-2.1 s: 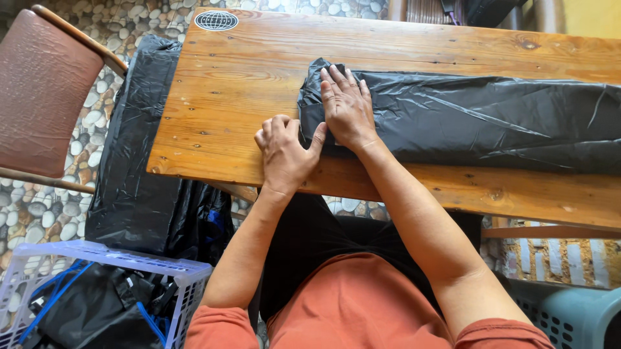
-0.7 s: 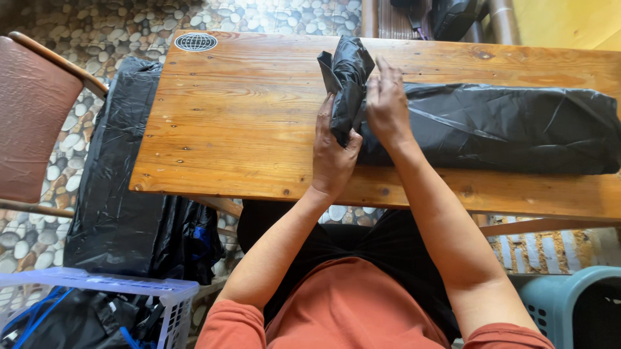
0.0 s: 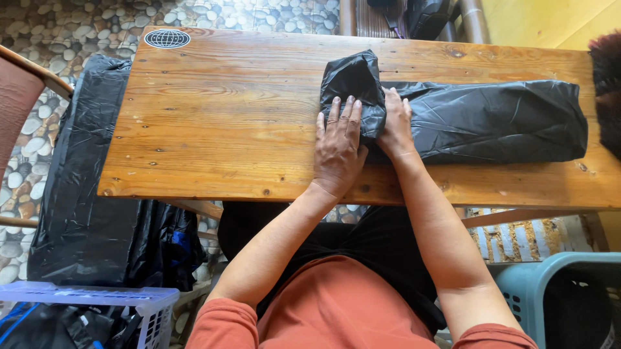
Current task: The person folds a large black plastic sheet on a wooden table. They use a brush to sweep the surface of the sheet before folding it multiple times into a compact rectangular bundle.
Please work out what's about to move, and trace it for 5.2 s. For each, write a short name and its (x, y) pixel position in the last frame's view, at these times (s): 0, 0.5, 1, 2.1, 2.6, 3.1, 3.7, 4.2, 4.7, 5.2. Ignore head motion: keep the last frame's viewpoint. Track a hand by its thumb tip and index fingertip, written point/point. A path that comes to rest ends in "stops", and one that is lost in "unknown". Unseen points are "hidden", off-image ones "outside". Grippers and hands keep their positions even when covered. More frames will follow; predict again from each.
black plastic sheet: (454, 120) (454, 121) (455, 120) (449, 125) (442, 125) (440, 123) (434, 123) (436, 120) (427, 125) (426, 124)
left hand: (362, 154)/(361, 109) (362, 143)/(372, 117) (355, 159)/(354, 120) (335, 152)/(349, 126) (369, 101)/(358, 83) (364, 106)/(353, 90) (361, 108)/(351, 85) (365, 111)/(371, 81) (373, 114)/(367, 93) (391, 125)/(394, 108)
right hand: (370, 113)/(376, 90) (364, 76)/(378, 82) (372, 88)/(384, 76) (366, 95)/(373, 78) (356, 98)/(362, 81) (360, 96)/(364, 80) (369, 128)/(374, 110) (367, 143)/(367, 120) (419, 124)/(439, 104) (419, 126)/(434, 105)

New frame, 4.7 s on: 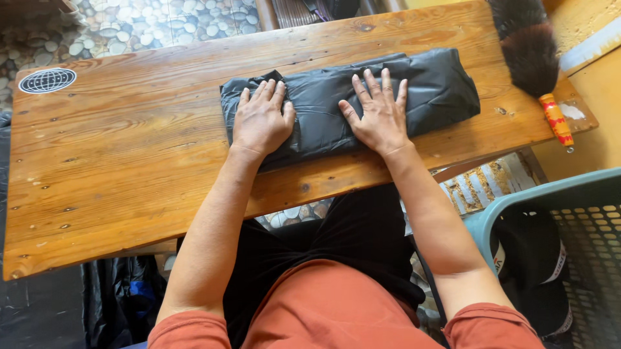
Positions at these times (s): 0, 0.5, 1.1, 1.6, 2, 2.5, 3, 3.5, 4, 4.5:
left hand: (293, 111)/(283, 90) (313, 117)/(313, 99) (322, 126)/(310, 101) stops
right hand: (340, 110)/(355, 85) (341, 112)/(352, 86) (396, 72)/(405, 60) (393, 72)/(401, 67) (396, 75)/(403, 63) (397, 74)/(404, 60) (444, 65)/(446, 60) (408, 135)/(400, 137) (391, 113)/(394, 111) (367, 112)/(379, 108)

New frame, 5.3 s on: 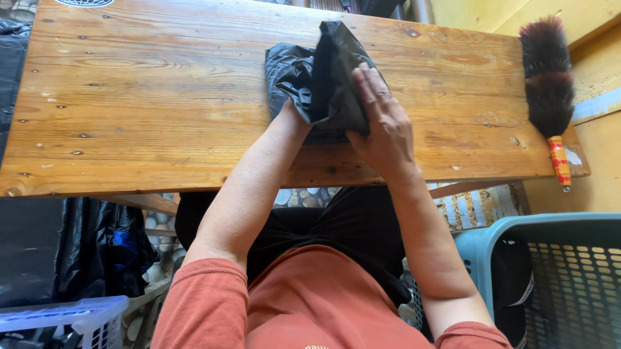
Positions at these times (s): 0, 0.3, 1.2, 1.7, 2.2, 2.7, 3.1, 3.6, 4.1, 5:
black plastic sheet: (328, 89) (331, 87) (334, 81) (335, 78) (336, 79) (337, 78) (338, 81) (329, 84) (328, 87) (335, 82)
left hand: (354, 97)/(349, 73) (349, 79)/(344, 70) (315, 111)/(298, 67) (304, 101)/(287, 67) (312, 109)/(290, 67) (312, 120)/(306, 73) (324, 128)/(327, 86) (338, 145)/(330, 94) (339, 139)/(330, 94) (335, 134)/(329, 85)
right hand: (350, 130)/(355, 81) (361, 123)/(352, 82) (366, 119)/(356, 75) (324, 123)/(312, 83) (316, 120)/(300, 92) (318, 133)/(309, 90) (339, 92)/(344, 63) (339, 76)/(347, 51) (334, 74)/(340, 51) (387, 128)/(390, 96)

